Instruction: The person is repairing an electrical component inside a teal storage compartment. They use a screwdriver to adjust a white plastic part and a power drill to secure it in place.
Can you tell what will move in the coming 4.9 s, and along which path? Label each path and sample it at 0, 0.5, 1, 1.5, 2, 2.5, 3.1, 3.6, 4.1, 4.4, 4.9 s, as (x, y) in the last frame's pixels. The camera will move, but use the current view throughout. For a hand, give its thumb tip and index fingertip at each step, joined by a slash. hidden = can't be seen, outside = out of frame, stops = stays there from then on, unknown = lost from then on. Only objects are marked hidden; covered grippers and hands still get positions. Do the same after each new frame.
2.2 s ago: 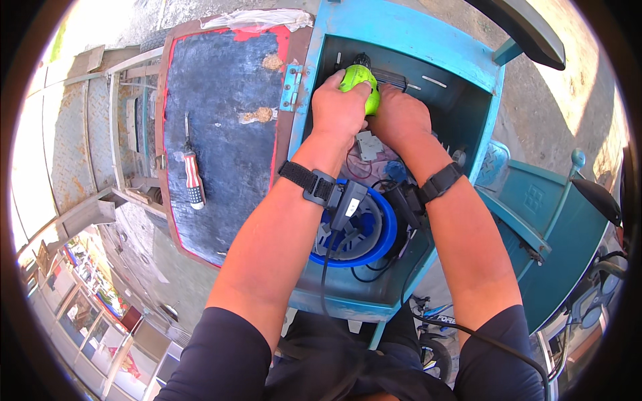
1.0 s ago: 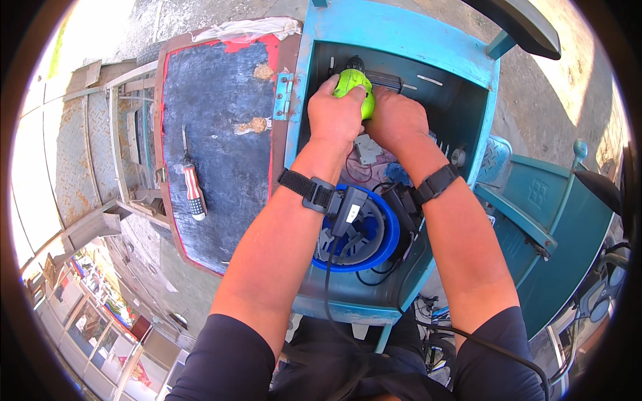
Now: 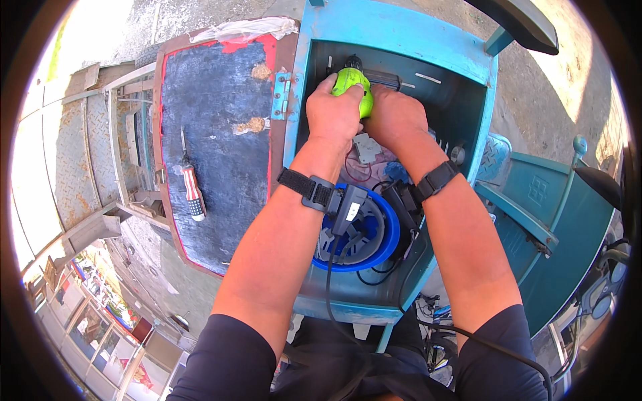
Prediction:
lime green cordless drill: (353, 87) (353, 87) (352, 87) (352, 87) (353, 86) (353, 86) (354, 83) (356, 111) (331, 239) (260, 302) (215, 286)
left hand: (360, 85)/(341, 76) (359, 84)/(340, 75) (359, 85)/(341, 76) (358, 84)/(339, 75) (358, 83)/(341, 76) (357, 84)/(338, 76) (355, 80)/(339, 74) (362, 111)/(343, 101) (328, 238)/(304, 203) (246, 285)/(231, 252) (203, 272)/(198, 254)
right hand: (369, 121)/(378, 100) (370, 121)/(378, 102) (372, 119)/(379, 101) (372, 118)/(378, 102) (369, 119)/(378, 100) (368, 119)/(378, 99) (372, 114)/(379, 96) (377, 139)/(383, 124) (349, 261)/(361, 211) (349, 311)/(353, 267) (376, 352)/(383, 331)

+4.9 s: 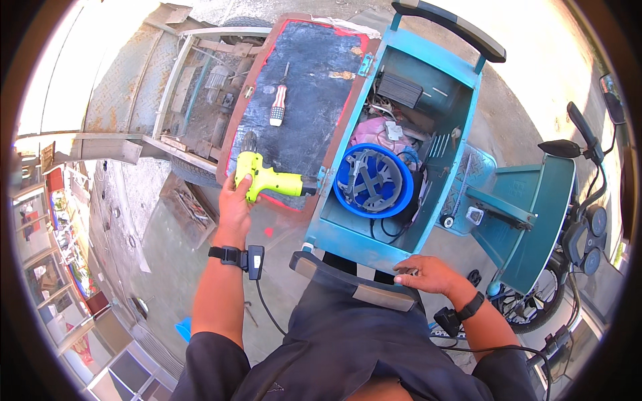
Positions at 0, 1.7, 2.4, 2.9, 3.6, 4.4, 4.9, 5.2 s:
lime green cordless drill: (266, 178) (262, 155) stops
left hand: (249, 175)/(244, 166) (251, 164)/(242, 161) (273, 181)/(267, 185) (280, 189)/(277, 191) (373, 221)/(368, 216) (308, 232)/(304, 224) (315, 233)/(311, 223) (317, 234)/(314, 222)
right hand: (397, 281)/(398, 271) (397, 289)/(396, 279) (404, 272)/(402, 265) (401, 258)/(399, 247) (449, 206)/(447, 205) (449, 178)/(443, 178) (450, 174)/(445, 177) (452, 182)/(446, 186)

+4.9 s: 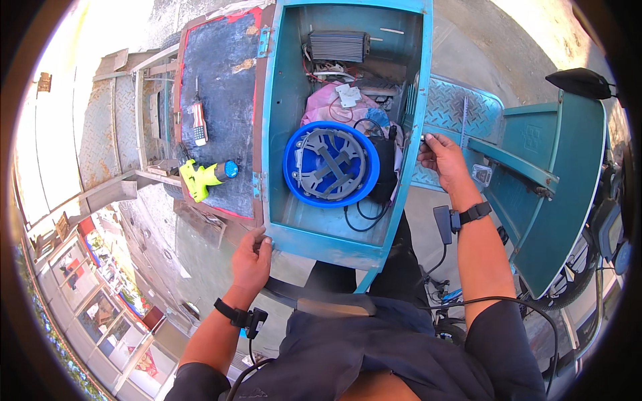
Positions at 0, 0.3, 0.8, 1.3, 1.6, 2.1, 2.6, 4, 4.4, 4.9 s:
left hand: (267, 241)/(264, 229) (267, 242)/(263, 230) (272, 245)/(269, 233) (277, 248)/(274, 235) (279, 248)/(276, 235) (279, 248)/(276, 234) (278, 246)/(275, 233) stops
right hand: (427, 135)/(422, 140) (432, 146)/(429, 149) (412, 167)/(418, 164) (413, 166)/(422, 164) stops

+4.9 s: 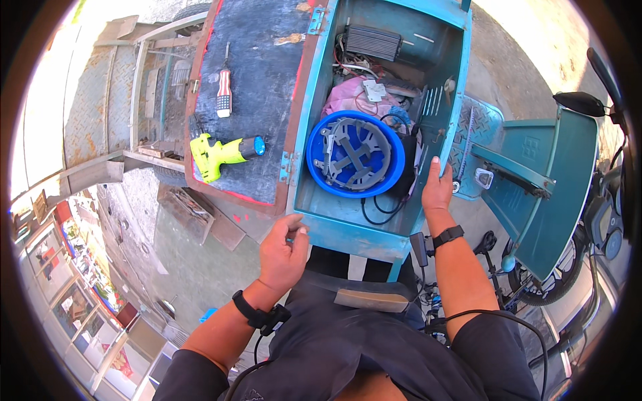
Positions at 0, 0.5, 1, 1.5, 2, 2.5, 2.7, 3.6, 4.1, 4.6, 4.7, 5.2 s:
white plastic electrical part with red wires: (374, 90) (374, 90) (374, 90) (377, 90) (385, 69) (377, 64) (371, 65) (386, 20) stops
left hand: (303, 232)/(300, 218) (297, 177)/(293, 162) (317, 86)/(297, 66) stops
right hand: (435, 159)/(441, 160) (441, 152)/(457, 148) (378, 103)/(393, 97) (372, 104)/(391, 92) (381, 82)/(392, 70) (384, 74)/(387, 70) (377, 73)/(381, 68) (393, 22)/(398, 15) (388, 19)/(402, 16) (387, 28)/(396, 11) (386, 27)/(397, 9) (383, 23)/(392, 3)

